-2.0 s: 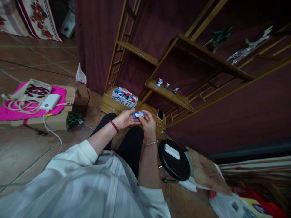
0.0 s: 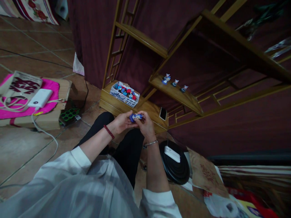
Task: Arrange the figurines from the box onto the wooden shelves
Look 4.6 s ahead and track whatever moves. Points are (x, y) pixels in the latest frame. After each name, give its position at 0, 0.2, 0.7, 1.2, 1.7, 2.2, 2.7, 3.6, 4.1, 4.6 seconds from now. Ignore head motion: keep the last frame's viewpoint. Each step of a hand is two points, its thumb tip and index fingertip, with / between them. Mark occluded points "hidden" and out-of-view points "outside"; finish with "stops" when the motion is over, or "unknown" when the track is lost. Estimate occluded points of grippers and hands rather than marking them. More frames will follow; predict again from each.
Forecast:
white and purple figurine with a round purple base: (136, 117) (136, 116) (136, 116) (136, 116) (138, 116) (143, 115) (153, 118) (166, 117) (174, 105) (179, 92)
left hand: (132, 112)/(136, 116) (132, 111)/(136, 115) (132, 110)/(139, 115) (133, 111)/(138, 116) (133, 112)/(138, 115) (138, 112)/(142, 113) (147, 119)/(151, 116) (159, 118)/(163, 116) (168, 106)/(170, 103) (171, 93)/(175, 91)
right hand: (136, 119)/(137, 114) (136, 118)/(137, 113) (137, 117)/(137, 113) (136, 118)/(137, 113) (138, 118)/(138, 113) (143, 117)/(142, 112) (154, 120)/(152, 113) (166, 121)/(169, 111) (174, 106)/(176, 101) (179, 92)/(179, 90)

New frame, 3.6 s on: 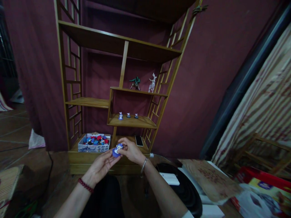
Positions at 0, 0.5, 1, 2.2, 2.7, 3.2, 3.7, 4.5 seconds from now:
white and purple figurine with a round purple base: (117, 150) (122, 136) (123, 125) (130, 119) stops
left hand: (114, 153)/(115, 149) (119, 139)/(119, 136) (120, 127)/(121, 125) (122, 122)/(123, 120) (125, 121)/(125, 118) stops
right hand: (118, 152)/(117, 143) (122, 137)/(122, 132) (123, 126)/(123, 123) (130, 119)/(130, 117) (130, 118)/(130, 116) (130, 118)/(129, 116) (128, 119)/(129, 117) (126, 119)/(129, 116)

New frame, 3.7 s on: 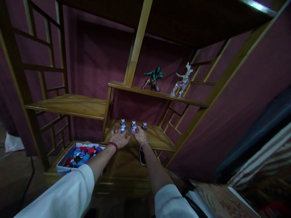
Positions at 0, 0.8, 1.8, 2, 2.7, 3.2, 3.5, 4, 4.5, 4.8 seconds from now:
left hand: (130, 136)/(128, 131) (128, 137)/(127, 131) (128, 137)/(127, 131) (128, 136)/(127, 131) (128, 136)/(127, 131) (128, 137)/(128, 131) (128, 137)/(127, 132) (124, 147)/(125, 139) (115, 168)/(120, 149) (107, 185)/(111, 168)
right hand: (133, 131)/(134, 127) (130, 132)/(134, 126) (130, 132)/(135, 128) (131, 132)/(135, 128) (131, 132)/(135, 128) (131, 132)/(135, 128) (132, 134)/(137, 126) (135, 139)/(138, 132) (132, 153)/(134, 143) (117, 172)/(118, 164)

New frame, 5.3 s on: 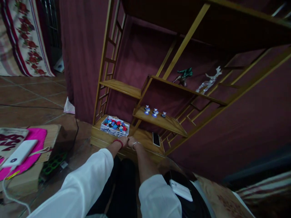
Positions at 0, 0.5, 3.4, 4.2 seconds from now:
left hand: (126, 143)/(127, 143) (120, 131)/(122, 130) (112, 126)/(109, 125) (117, 124)/(113, 126)
right hand: (127, 142)/(125, 142) (124, 131)/(122, 130) (120, 129)/(118, 132) (119, 131)/(117, 132)

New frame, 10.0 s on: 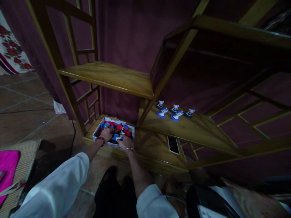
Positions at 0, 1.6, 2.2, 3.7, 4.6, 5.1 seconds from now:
white and purple figurine with a round purple base: (120, 139) (123, 157) (129, 207) outside outside outside
left hand: (112, 133)/(114, 130) (116, 160)/(117, 151) (119, 216)/(120, 209) outside outside outside
right hand: (118, 139)/(120, 138) (122, 165)/(124, 153) (126, 213)/(128, 191) unknown

